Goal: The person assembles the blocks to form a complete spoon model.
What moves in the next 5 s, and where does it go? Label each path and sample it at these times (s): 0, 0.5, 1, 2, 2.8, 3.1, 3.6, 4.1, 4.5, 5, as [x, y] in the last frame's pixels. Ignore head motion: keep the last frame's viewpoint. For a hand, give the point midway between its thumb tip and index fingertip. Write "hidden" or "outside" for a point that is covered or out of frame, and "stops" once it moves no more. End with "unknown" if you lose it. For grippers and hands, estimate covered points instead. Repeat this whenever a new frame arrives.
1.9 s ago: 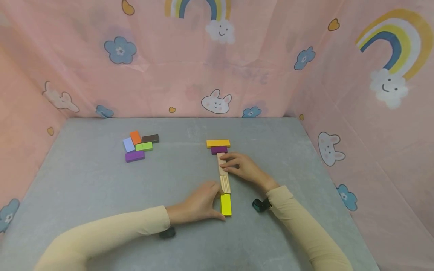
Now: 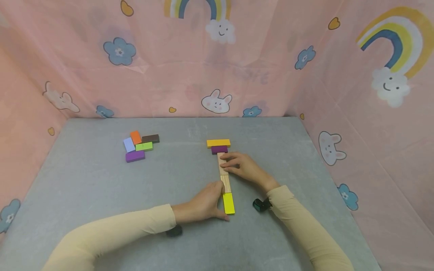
left hand: [232, 207] [221, 188] [187, 155] [145, 135] stops

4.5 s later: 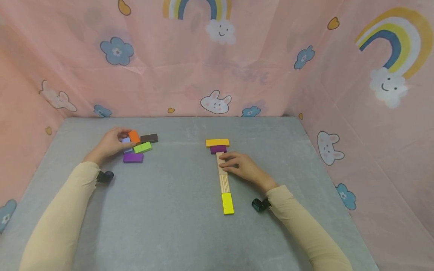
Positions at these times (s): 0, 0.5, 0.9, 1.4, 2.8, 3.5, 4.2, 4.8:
orange block: [134, 136] [135, 135] [141, 132] [162, 129] [203, 132] stops
left hand: [141, 138] [142, 136] [148, 133] [169, 130] [208, 132] [209, 134] [192, 126] [151, 134]

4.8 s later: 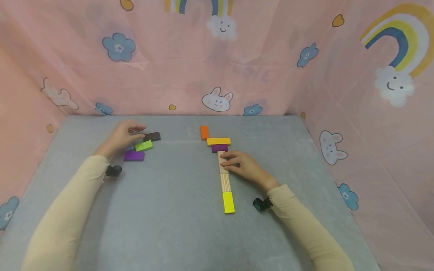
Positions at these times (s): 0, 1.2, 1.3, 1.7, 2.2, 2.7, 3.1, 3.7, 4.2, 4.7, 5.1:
dark brown block: [152, 136] [152, 136] [152, 136] [152, 136] [166, 131] [181, 129] [196, 129] [211, 130] [215, 133] stops
left hand: [152, 132] [151, 138] [151, 138] [153, 137] [166, 132] [181, 129] [197, 130] [213, 131] [217, 133] stops

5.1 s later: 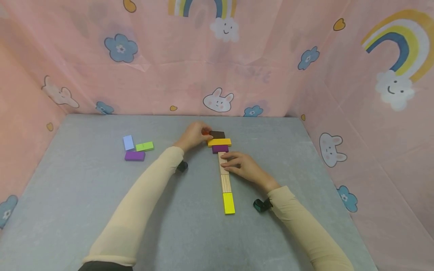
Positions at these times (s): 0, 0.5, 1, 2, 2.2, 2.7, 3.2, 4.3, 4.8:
lime green block: [144, 146] [144, 146] [144, 146] [144, 146] [144, 146] [144, 146] [145, 147] [154, 141] [183, 130]
left hand: [219, 134] [218, 135] [216, 132] [157, 133] [149, 139] [146, 146] [147, 148] [156, 142] [185, 131]

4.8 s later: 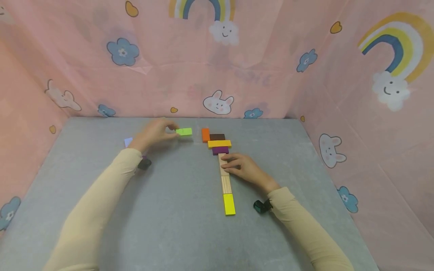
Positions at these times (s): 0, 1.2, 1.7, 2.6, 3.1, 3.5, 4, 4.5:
lime green block: [184, 132] [214, 128] [217, 129] stops
left hand: [185, 133] [217, 129] [220, 130] [219, 131] [219, 130] [209, 124] [161, 126] [137, 143]

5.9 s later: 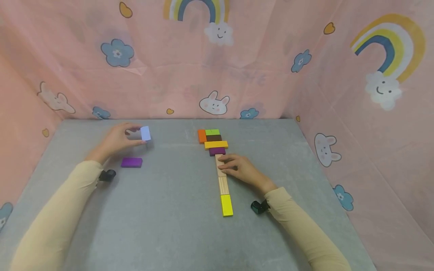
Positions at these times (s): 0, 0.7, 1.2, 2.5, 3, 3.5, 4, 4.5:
light blue block: [146, 133] [191, 125] [214, 125] [225, 133] stops
left hand: [151, 135] [194, 127] [219, 126] [231, 132] [231, 133] [230, 133] [218, 127] [186, 130]

